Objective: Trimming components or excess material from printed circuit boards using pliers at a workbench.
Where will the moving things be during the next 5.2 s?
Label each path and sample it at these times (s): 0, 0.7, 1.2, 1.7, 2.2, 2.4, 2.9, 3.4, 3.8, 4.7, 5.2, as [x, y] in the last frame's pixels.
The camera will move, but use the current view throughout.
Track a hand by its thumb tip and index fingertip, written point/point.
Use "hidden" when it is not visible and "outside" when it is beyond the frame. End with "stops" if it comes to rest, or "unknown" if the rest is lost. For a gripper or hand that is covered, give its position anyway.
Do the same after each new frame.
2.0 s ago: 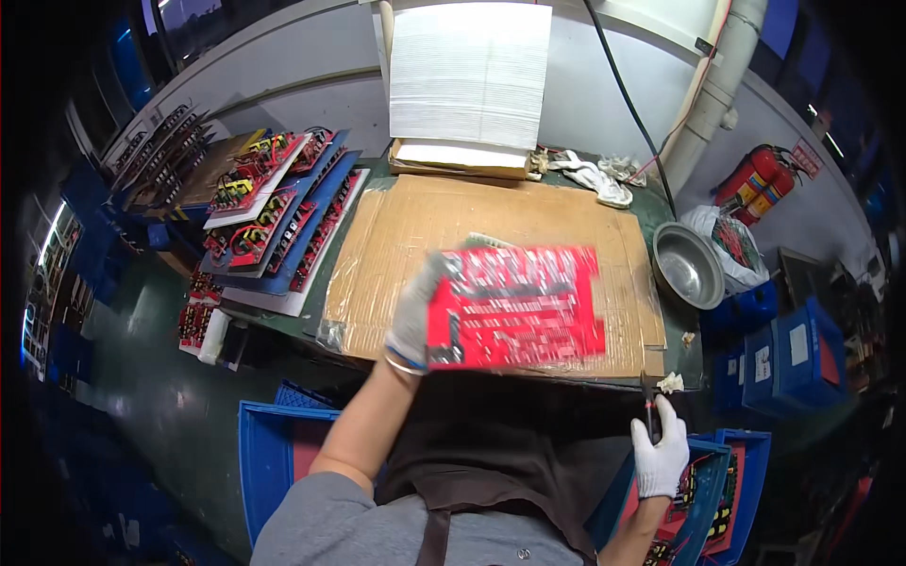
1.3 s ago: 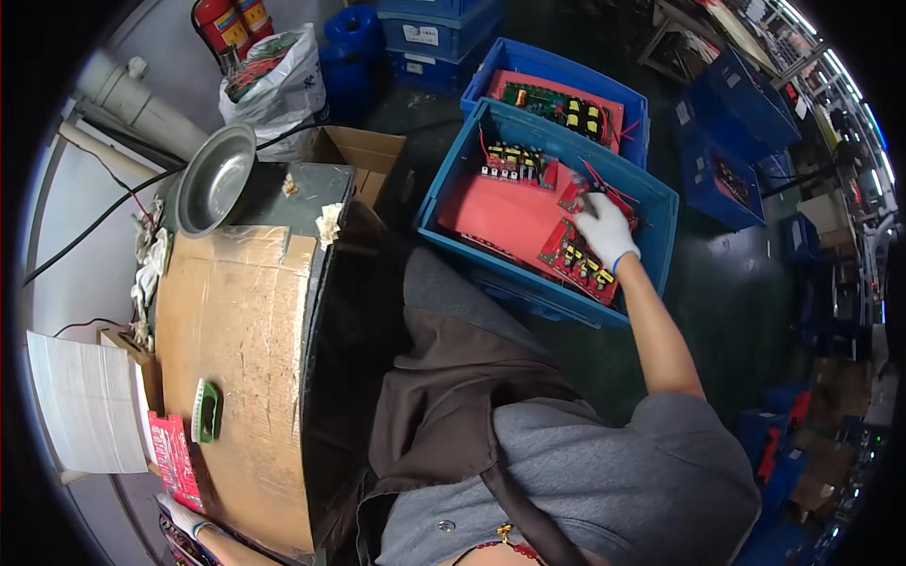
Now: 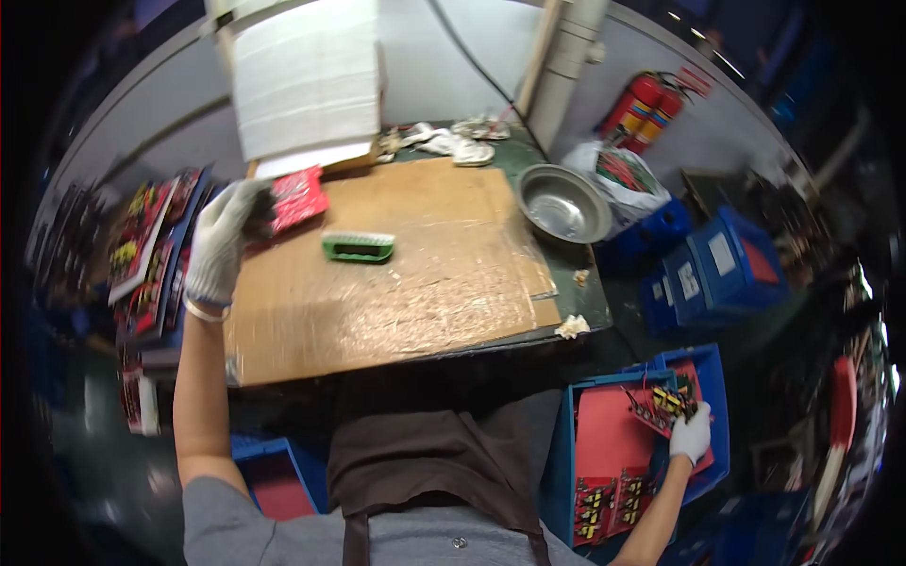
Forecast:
red circuit board: [665, 413] [522, 262] [531, 295] [541, 305] [544, 313] [532, 317] [494, 309] [502, 323] [498, 334] [484, 343] [490, 337]
pliers with black and orange handles: hidden hidden [602, 279] [602, 292] [587, 306] [569, 316] [547, 314] [528, 317] [516, 326] [517, 330] [613, 355]
left hand: [241, 186]/[263, 188] [528, 195]/[527, 179] [547, 265]/[559, 218] [547, 281]/[565, 222] [544, 293]/[566, 229] [533, 301]/[555, 233] [487, 314]/[485, 217] [498, 346]/[502, 232] [492, 355]/[496, 243] [470, 377]/[470, 252] [478, 366]/[472, 232]
right hand: [680, 420]/[692, 406] [514, 275]/[510, 260] [598, 312]/[615, 274] [612, 326]/[621, 280] [593, 333]/[592, 299] [559, 352]/[544, 320] [535, 357]/[523, 324] [540, 346]/[533, 301] [523, 361]/[506, 330] [515, 374]/[490, 351] [610, 380]/[618, 353]

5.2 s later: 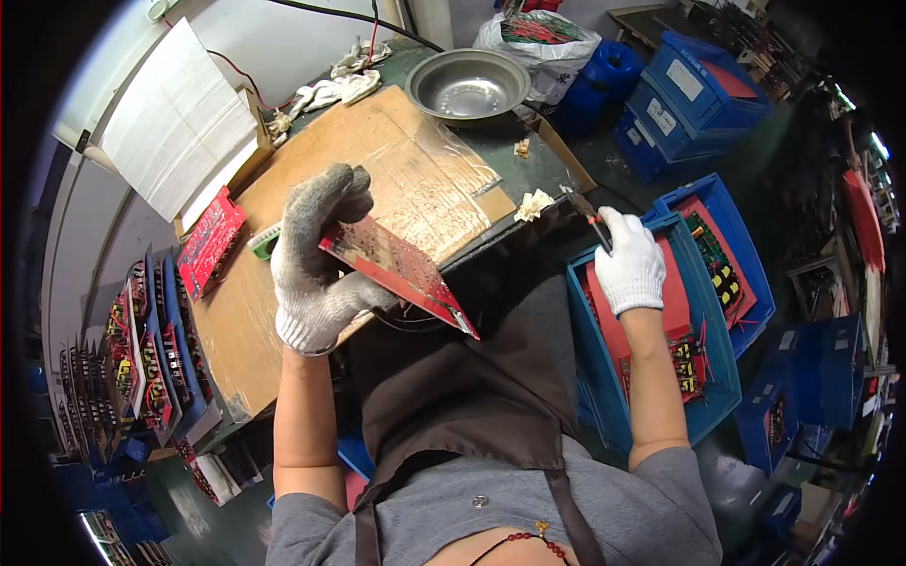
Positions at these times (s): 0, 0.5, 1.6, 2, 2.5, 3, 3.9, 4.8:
red circuit board: [396, 272] [406, 268] [402, 311] [408, 316] [416, 314] [414, 315] [391, 256] [413, 207]
pliers with black and orange handles: [593, 219] [569, 224] [471, 320] [465, 326] [469, 321] [470, 322] [582, 218] [558, 230]
left hand: [390, 312]/[332, 171] [400, 299]/[342, 169] [431, 365]/[372, 266] [435, 365]/[386, 271] [445, 371]/[389, 268] [440, 365]/[392, 270] [375, 242]/[328, 170] [393, 186]/[366, 130]
right hand: [601, 249]/[598, 216] [584, 254]/[573, 225] [507, 348]/[471, 293] [512, 353]/[466, 297] [507, 348]/[464, 314] [512, 347]/[470, 300] [596, 251]/[585, 210] [573, 272]/[563, 220]

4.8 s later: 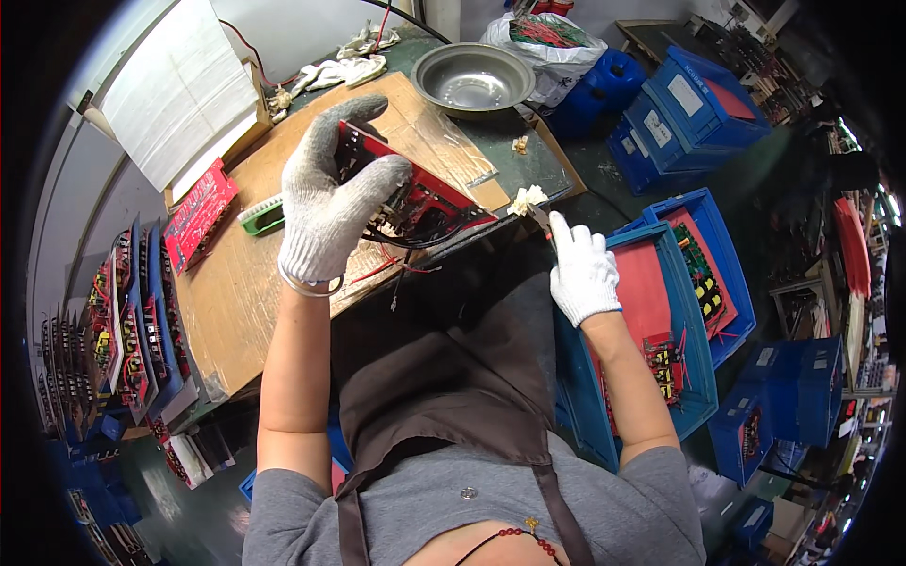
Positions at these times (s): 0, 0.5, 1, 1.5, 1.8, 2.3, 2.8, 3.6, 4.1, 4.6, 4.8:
red circuit board: [413, 188] [418, 188] [424, 191] [423, 192] [425, 192] [419, 194] [427, 196] [422, 189] [429, 176] [435, 180] [429, 200]
pliers with black and orange handles: [548, 228] [553, 236] [555, 228] [548, 230] [547, 227] [555, 223] [558, 217] [577, 220] [575, 226] [574, 225] [559, 250]
left hand: [396, 165]/[375, 109] [401, 165]/[381, 108] [404, 168]/[387, 108] [407, 172]/[390, 108] [406, 172]/[390, 108] [400, 174]/[382, 113] [414, 179]/[393, 117] [405, 168]/[389, 114] [415, 157]/[399, 109] [430, 164]/[410, 111] [409, 180]/[411, 130]
right hand: [560, 270]/[554, 218] [563, 275]/[561, 225] [565, 262]/[558, 220] [562, 259]/[553, 223] [567, 253]/[558, 213] [562, 249]/[570, 202] [563, 242]/[570, 205] [585, 246]/[592, 211] [573, 246]/[568, 196] [589, 251]/[571, 203] [569, 268]/[547, 249]

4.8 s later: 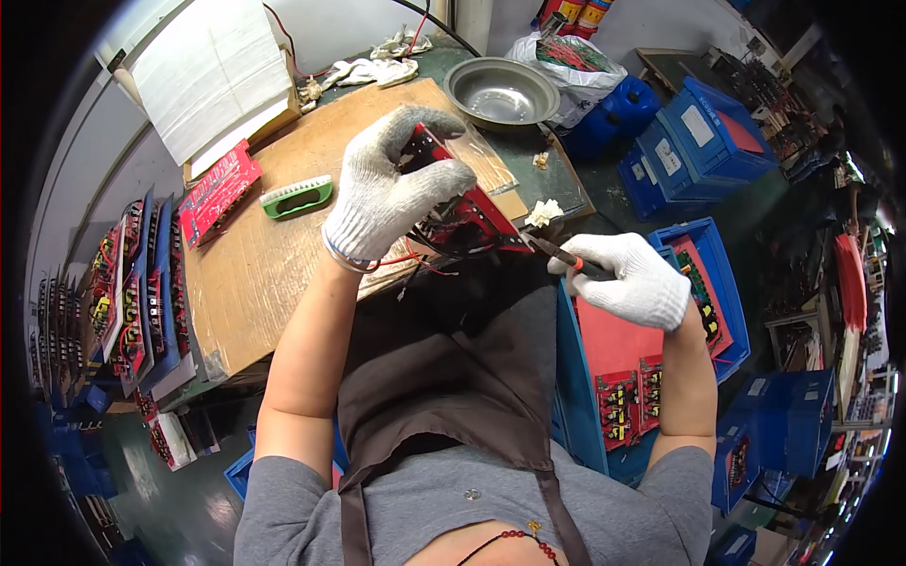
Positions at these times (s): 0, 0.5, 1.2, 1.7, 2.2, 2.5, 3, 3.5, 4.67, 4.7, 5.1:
red circuit board: [460, 201] [412, 229] [375, 223] [349, 248] [367, 260] [367, 258] [363, 257] [363, 256] [372, 257] stops
pliers with black and orange handles: [573, 260] [595, 237] [571, 248] [572, 227] [486, 270] [418, 253] [398, 238] [405, 234] [586, 241] [586, 241] [595, 226]
left hand: [443, 179]/[449, 134] [385, 195]/[387, 151] [315, 195]/[333, 161] [259, 230]/[276, 195] [273, 251]/[288, 218] [274, 247]/[295, 215] [276, 248]/[300, 216] [275, 247]/[300, 215] [275, 248]/[294, 221] stops
right hand: [581, 278]/[562, 258] [593, 260]/[590, 242] [571, 266]/[577, 246] [581, 242]/[583, 229] [496, 294]/[476, 248] [444, 277]/[415, 231] [435, 255]/[393, 219] [443, 241]/[396, 216] [594, 268]/[593, 232] [591, 268]/[591, 232] [595, 257]/[598, 218]

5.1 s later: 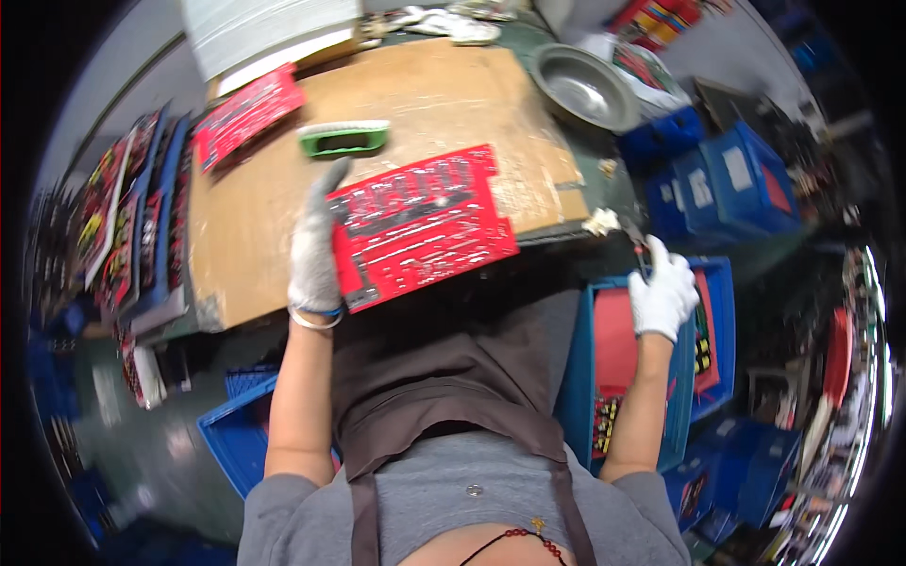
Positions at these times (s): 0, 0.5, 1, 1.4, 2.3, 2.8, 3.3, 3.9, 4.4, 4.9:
pliers with black and orange handles: [640, 248] [497, 209] [494, 196] [498, 203] [564, 188] [624, 255] [623, 250] [528, 225] [571, 235] [547, 267]
right hand: [633, 277]/[645, 241] [524, 237]/[500, 187] [524, 203]/[491, 176] [520, 213]/[494, 185] [563, 206]/[559, 173] [622, 277]/[629, 248] [623, 274]/[633, 239] [542, 250]/[532, 204] [564, 255]/[571, 220] [553, 298]/[551, 249]

